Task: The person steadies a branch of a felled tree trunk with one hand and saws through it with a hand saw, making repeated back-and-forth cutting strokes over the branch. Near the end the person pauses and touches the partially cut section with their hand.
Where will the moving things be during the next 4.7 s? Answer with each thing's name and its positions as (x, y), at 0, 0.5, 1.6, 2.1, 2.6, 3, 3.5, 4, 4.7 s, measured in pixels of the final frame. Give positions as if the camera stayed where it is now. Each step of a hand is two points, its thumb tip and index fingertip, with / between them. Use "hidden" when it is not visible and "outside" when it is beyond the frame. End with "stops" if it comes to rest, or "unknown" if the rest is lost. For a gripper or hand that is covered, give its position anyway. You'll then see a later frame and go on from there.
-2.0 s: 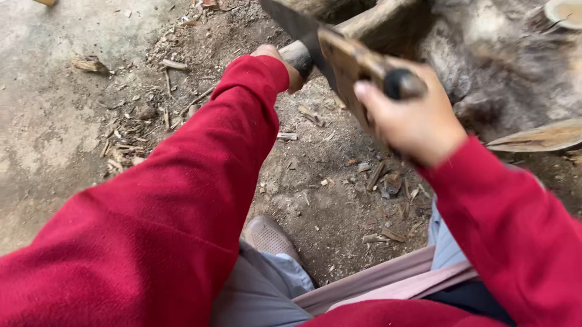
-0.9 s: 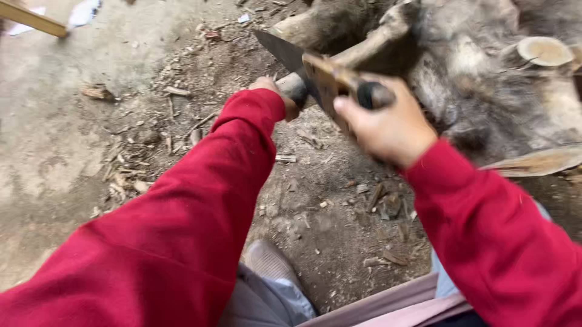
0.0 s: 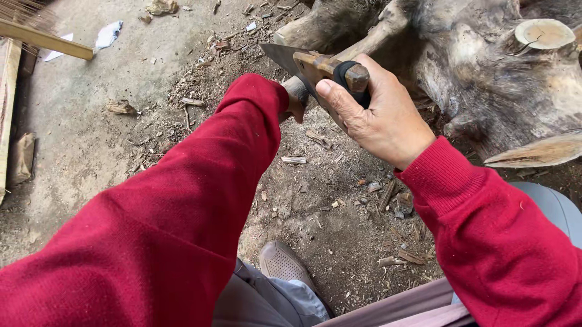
hand saw with wooden handle: (311, 71) (322, 57) (320, 38) (291, 67) (292, 88) (229, 45) (227, 55) (253, 91) (224, 78)
left hand: (287, 118)/(267, 102) (300, 111)/(283, 101) (277, 99)/(267, 91) (264, 107)/(255, 97) (256, 104)/(247, 95) (253, 101)/(242, 88) (244, 96)/(231, 79) (240, 108)/(227, 89) (248, 107)/(234, 89)
right hand: (323, 91)/(330, 85) (341, 74)/(340, 72) (334, 22)/(357, 54) (317, 68)/(336, 97) (320, 111)/(340, 131) (245, 58)/(262, 80) (247, 67)/(262, 81) (273, 105)/(289, 125) (242, 91)/(252, 101)

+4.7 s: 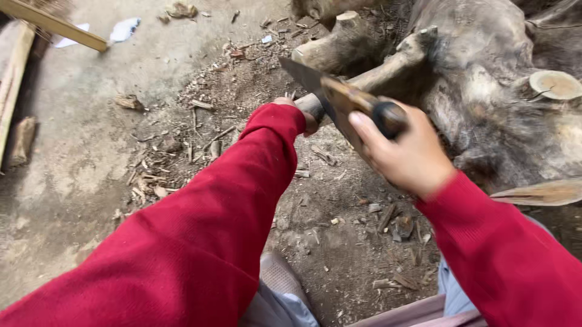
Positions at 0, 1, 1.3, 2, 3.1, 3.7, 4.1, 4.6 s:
hand saw with wooden handle: (335, 103) (380, 169) (339, 107) (363, 158) (369, 158) (392, 160) (347, 99) (337, 90)
left hand: (315, 130)/(298, 111) (304, 134)/(287, 118) (311, 134)/(294, 120) (306, 135)/(290, 120) (301, 133)/(283, 118) (315, 134)/(290, 116) (307, 140)/(285, 115) (299, 135)/(280, 113)
right hand: (355, 119)/(359, 130) (412, 221)/(408, 195) (364, 150)/(366, 152) (397, 214)/(395, 195) (393, 212)/(391, 186) (424, 216)/(422, 197) (360, 135)/(368, 145) (355, 120)/(357, 125)

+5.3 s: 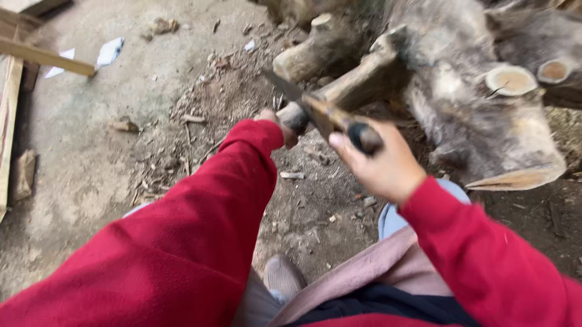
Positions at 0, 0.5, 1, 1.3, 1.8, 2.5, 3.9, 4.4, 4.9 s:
hand saw with wooden handle: (315, 111) (307, 108) (308, 108) (340, 148) (337, 145) (347, 148) (339, 165) (327, 151) (313, 133)
left hand: (290, 147)/(274, 130) (288, 148)/(270, 129) (286, 143)/(269, 129) (286, 143)/(265, 123) (284, 143)/(263, 125) (283, 138)/(260, 114) (281, 144)/(260, 131) (280, 145)/(257, 125) (280, 144)/(255, 122)
right hand: (333, 141)/(340, 148) (324, 134)/(332, 142) (329, 127)/(335, 138) (369, 188)/(366, 165) (368, 188)/(365, 165) (381, 195)/(380, 177) (368, 211)/(367, 192) (350, 193)/(351, 183) (337, 169)/(338, 157)

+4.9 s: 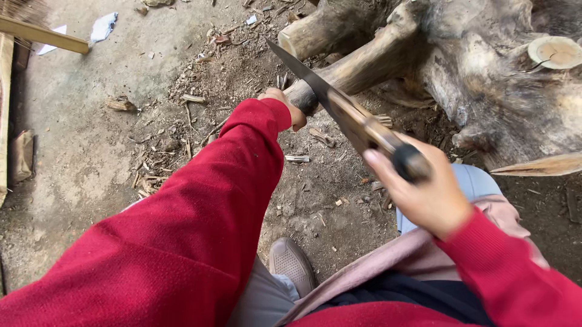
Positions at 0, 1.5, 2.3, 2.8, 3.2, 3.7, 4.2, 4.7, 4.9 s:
hand saw with wooden handle: (342, 114) (320, 89) (354, 106) (338, 98) (303, 77) (301, 76) (307, 80) (328, 86) (304, 78)
right hand: (371, 158)/(371, 143) (342, 114)/(354, 125) (391, 136)/(404, 148) (374, 135)/(387, 151) (322, 101)/(330, 114) (314, 91)/(324, 104) (322, 94)/(336, 107) (356, 109)/(365, 122) (331, 107)/(338, 118)

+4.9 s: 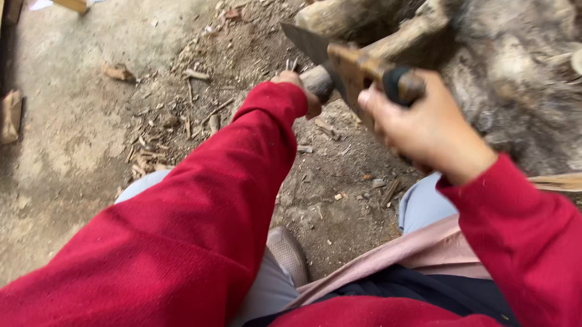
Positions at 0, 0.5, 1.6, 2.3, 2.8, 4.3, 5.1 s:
hand saw with wooden handle: (342, 71) (342, 59) (336, 84) (375, 109) (360, 97) (351, 95) (404, 174)
left hand: (310, 118)/(287, 89) (311, 116)/(284, 87) (304, 124)/(287, 101) (306, 123)/(282, 96) (305, 124)/(283, 96) (307, 122)/(278, 91) (308, 124)/(286, 99)
right hand: (368, 106)/(373, 119) (368, 91)/(371, 107) (353, 109)/(362, 122) (411, 153)/(424, 161) (390, 133)/(400, 143) (373, 145)/(377, 145) (440, 237)/(445, 227)

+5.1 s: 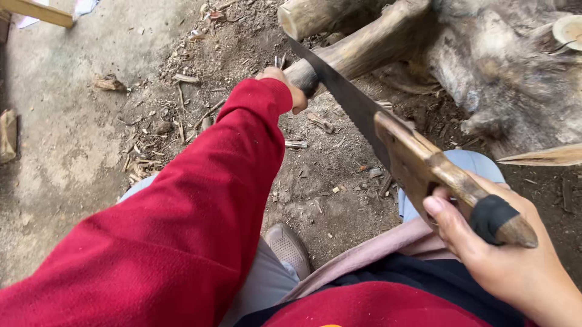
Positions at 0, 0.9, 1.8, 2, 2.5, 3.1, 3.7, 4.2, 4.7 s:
hand saw with wooden handle: (393, 147) (330, 88) (353, 95) (333, 79) (329, 77) (333, 87) (356, 104) (327, 80) (398, 135)
left hand: (298, 111)/(274, 88) (292, 112)/(271, 92) (295, 105)/(266, 77) (296, 108)/(274, 87) (293, 109)/(271, 93) (294, 109)/(275, 90) (296, 109)/(270, 83) (295, 113)/(275, 92) (294, 112)/(278, 98)
right hand: (432, 204)/(436, 195) (355, 128)/(362, 133) (380, 136)/(379, 126) (358, 120)/(363, 124) (351, 119)/(358, 122) (361, 133)/(364, 133) (393, 162)/(397, 164) (344, 112)/(354, 112) (446, 187)/(462, 189)

